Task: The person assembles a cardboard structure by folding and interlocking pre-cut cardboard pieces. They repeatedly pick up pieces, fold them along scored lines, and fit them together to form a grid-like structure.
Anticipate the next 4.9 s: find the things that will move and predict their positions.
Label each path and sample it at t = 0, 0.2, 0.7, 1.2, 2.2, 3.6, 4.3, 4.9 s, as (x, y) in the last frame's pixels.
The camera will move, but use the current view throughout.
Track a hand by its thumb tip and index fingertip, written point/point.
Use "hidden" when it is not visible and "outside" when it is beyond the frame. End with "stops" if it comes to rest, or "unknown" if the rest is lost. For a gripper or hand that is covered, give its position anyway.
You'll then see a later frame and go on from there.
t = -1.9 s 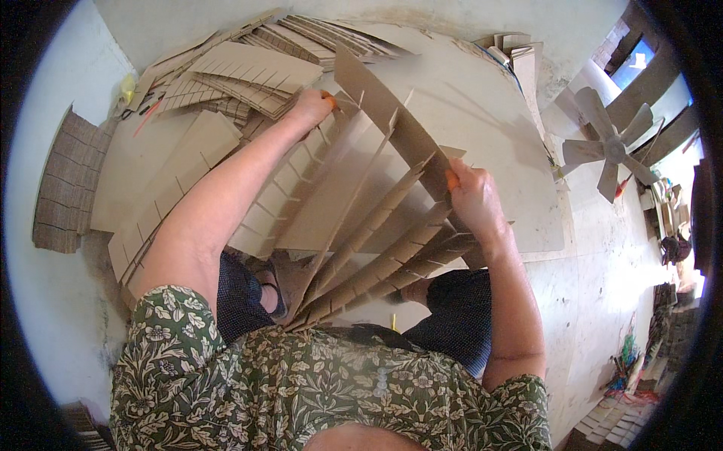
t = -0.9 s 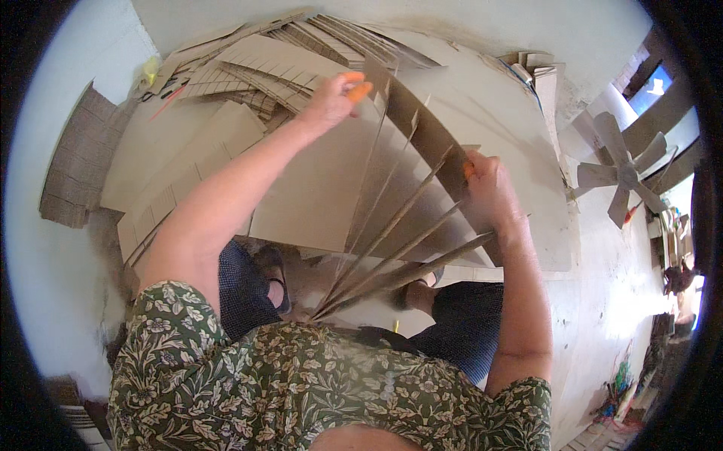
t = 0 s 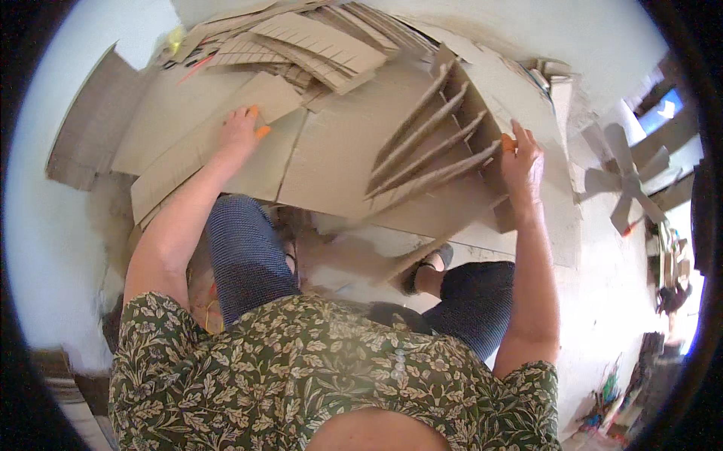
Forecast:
cardboard divider grid: (443, 158) (442, 157) (408, 161) (408, 161) (408, 161) (408, 161) (402, 180) (395, 160)
slotted cardboard strip: (203, 147) (212, 137) (213, 130) (450, 168) (535, 142) (493, 140) (487, 155) (481, 143)
left hand: (266, 130)/(254, 107) (264, 118)/(258, 107) (265, 103)/(261, 100) (390, 204)/(410, 191) (302, 125)/(304, 109) (311, 111)/(311, 104) (440, 174)/(442, 157) (457, 220)/(451, 211)
right hand: (508, 138)/(513, 122) (516, 171)/(518, 158) (476, 222)/(477, 208) (481, 188)/(463, 176) (555, 213)/(556, 202) (539, 222)/(537, 218) (520, 225)/(523, 220) (504, 228)/(507, 221)

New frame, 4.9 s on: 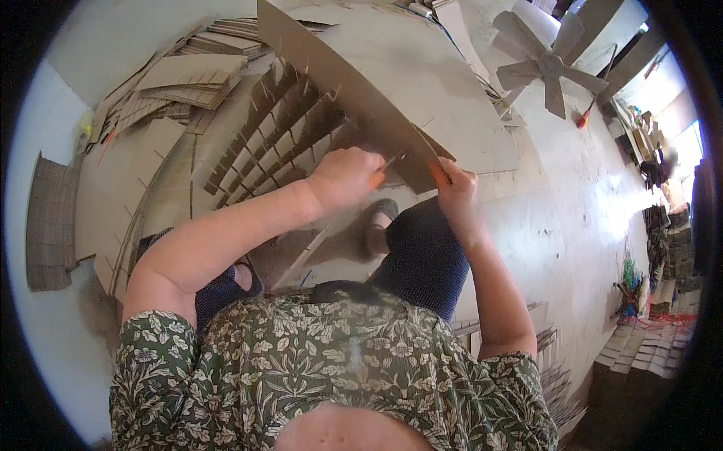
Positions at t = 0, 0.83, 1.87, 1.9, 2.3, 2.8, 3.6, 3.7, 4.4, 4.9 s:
cardboard divider grid: (303, 152) (305, 151) (312, 173) (311, 172) (310, 171) (303, 159) (306, 140) (302, 141) (318, 141) (318, 141)
slotted cardboard strip: (352, 96) (356, 109) (339, 109) (337, 108) (331, 112) (325, 96) (363, 90) (358, 90) (386, 93) (386, 93)
slotted cardboard strip: (133, 192) (133, 192) (133, 192) (133, 192) (133, 192) (133, 192) hidden hidden (144, 211) (278, 166)
left hand: (379, 180)/(371, 174) (354, 150)/(347, 146) (302, 105)/(293, 106) (305, 107)/(296, 109) (281, 92)/(270, 92) (257, 79)/(257, 81) (217, 98)/(215, 89) (197, 105)/(189, 97) (186, 167)/(184, 168) (308, 205)/(318, 185)
right hand: (434, 166)/(434, 158) (431, 179)/(416, 145) (394, 134)/(371, 108) (393, 133)/(369, 109) (395, 144)/(373, 116) (391, 124)/(366, 102) (403, 110)/(390, 94) (415, 108)/(404, 93) (455, 200)/(454, 191) (408, 175)/(390, 167)

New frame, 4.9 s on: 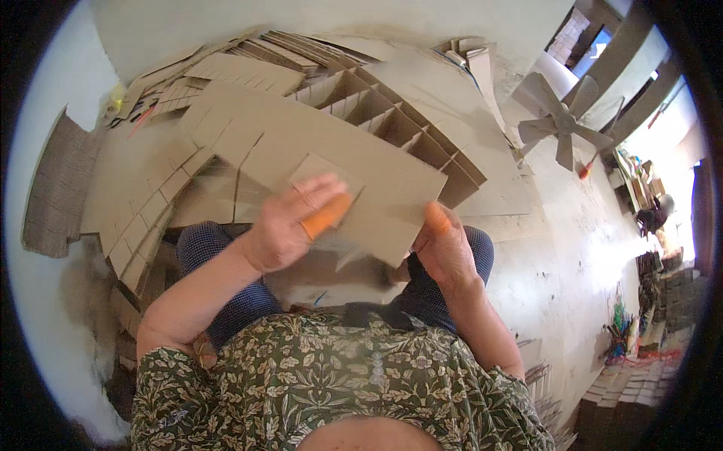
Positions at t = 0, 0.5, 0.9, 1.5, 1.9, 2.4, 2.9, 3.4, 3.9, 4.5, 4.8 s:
slotted cardboard strip: (316, 163) (448, 137) (452, 124) (418, 121) (409, 120) (399, 119) (396, 123) (390, 128) (393, 125) (395, 139) (402, 139)
left hand: (326, 217)/(342, 198) (331, 203)/(338, 180) (241, 166)/(240, 149) (237, 168)/(236, 152) (239, 170)/(238, 153) (237, 170)/(235, 152) (237, 169)/(234, 152) (240, 169)/(238, 153) (232, 164)/(220, 146) (250, 171)/(247, 164) (222, 148)/(221, 137)
right hand: (427, 204)/(408, 195) (510, 215)/(509, 199) (503, 196)/(498, 191) (478, 186)/(479, 182) (468, 187)/(469, 181) (469, 187)/(468, 181) (465, 190)/(467, 184) (449, 197)/(451, 191) (461, 201)/(461, 171) (460, 206)/(451, 180) (467, 210)/(461, 183)

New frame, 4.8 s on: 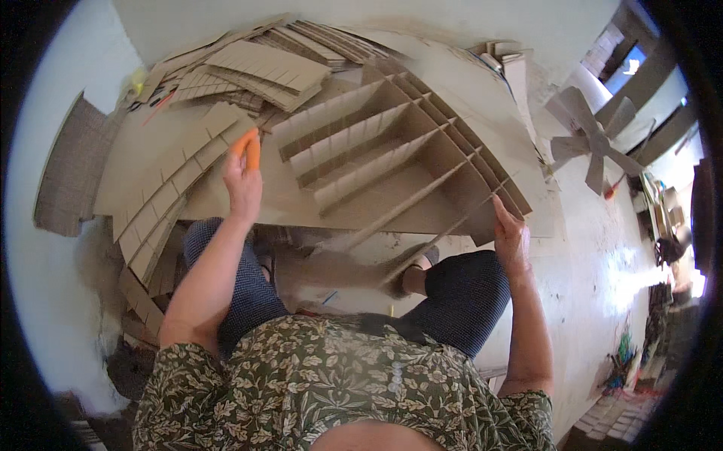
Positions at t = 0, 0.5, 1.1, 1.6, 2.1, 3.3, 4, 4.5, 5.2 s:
cardboard divider grid: (393, 160) (393, 160) (393, 160) (393, 160) (393, 160) (393, 160) (393, 150) (395, 139) (404, 157)
slotted cardboard strip: (169, 163) (161, 172) (221, 111) (516, 151) (474, 139) (428, 138) (428, 142) (430, 130) hidden
left hand: (256, 144)/(256, 133) (217, 141)/(198, 127) (241, 116)/(248, 95) (336, 207)/(345, 186) (304, 188)/(310, 174) (303, 187)/(308, 171) (294, 188)/(297, 171) (218, 160)/(209, 149) (210, 150)/(210, 140)
right hand: (499, 221)/(496, 194) (508, 211)/(508, 186) (482, 212)/(484, 193) (539, 231)/(538, 215) (526, 216)/(525, 210) (488, 194)/(504, 161) (450, 160)/(438, 138) (456, 146)/(449, 131) (423, 222)/(419, 207)

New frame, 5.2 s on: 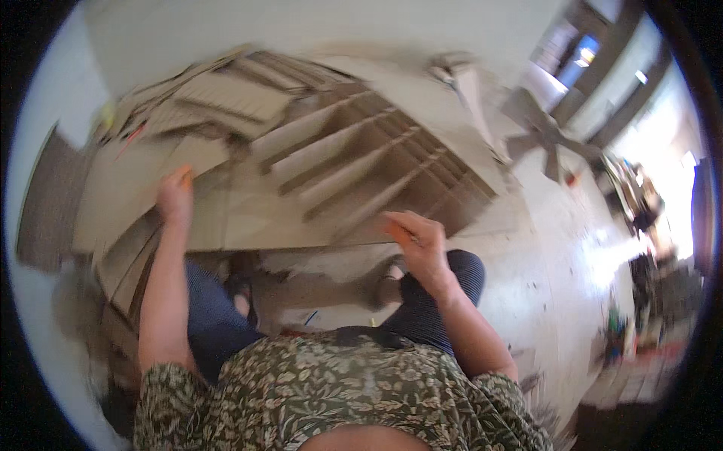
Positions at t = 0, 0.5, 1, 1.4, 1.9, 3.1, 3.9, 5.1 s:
slotted cardboard strip: (158, 186) (160, 183) (352, 189) (458, 157) (406, 154) (393, 160) (398, 177) hidden
slotted cardboard strip: hidden (189, 188) (189, 188) (189, 188) (189, 188) (189, 188) (189, 188) (488, 185)
left hand: (188, 176)/(188, 166) (186, 165)/(183, 152) (333, 239)/(338, 219) (300, 223)/(304, 205) (303, 225)/(308, 211) (282, 217)/(283, 204) (245, 188)/(237, 168) (331, 278)/(337, 265)
right hand: (391, 230)/(387, 217) (395, 235)/(386, 224) (450, 217)/(444, 206) (509, 214)/(504, 205) (469, 216)/(468, 210) (459, 209)/(459, 204) (458, 229)/(457, 209) (533, 231)/(530, 217)

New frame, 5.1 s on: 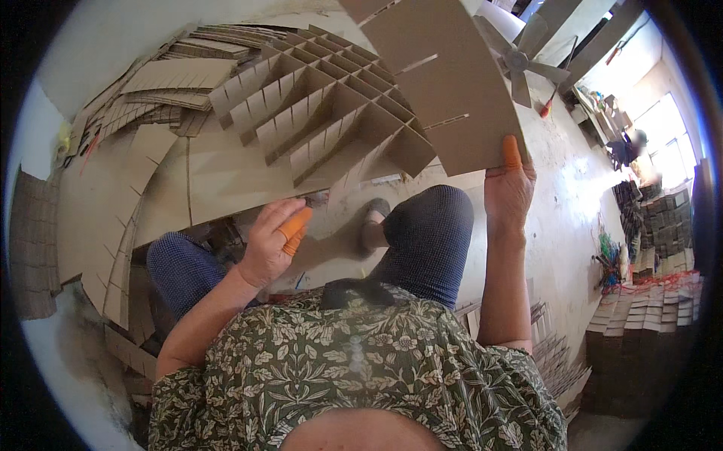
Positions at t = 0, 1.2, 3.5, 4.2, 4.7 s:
slotted cardboard strip: (446, 79) (340, 98) hidden hidden hidden
slotted cardboard strip: (119, 209) (119, 209) (401, 84) (336, 89) (327, 102)
left hand: (303, 229)/(307, 212) (304, 230)/(309, 220) (290, 212)/(295, 195) (293, 224)/(299, 211) (279, 210)/(283, 199)
right hand: (510, 145)/(504, 132) (429, 145)/(430, 137) (467, 138)/(463, 128) (423, 148)/(420, 140) (415, 149)/(415, 144)

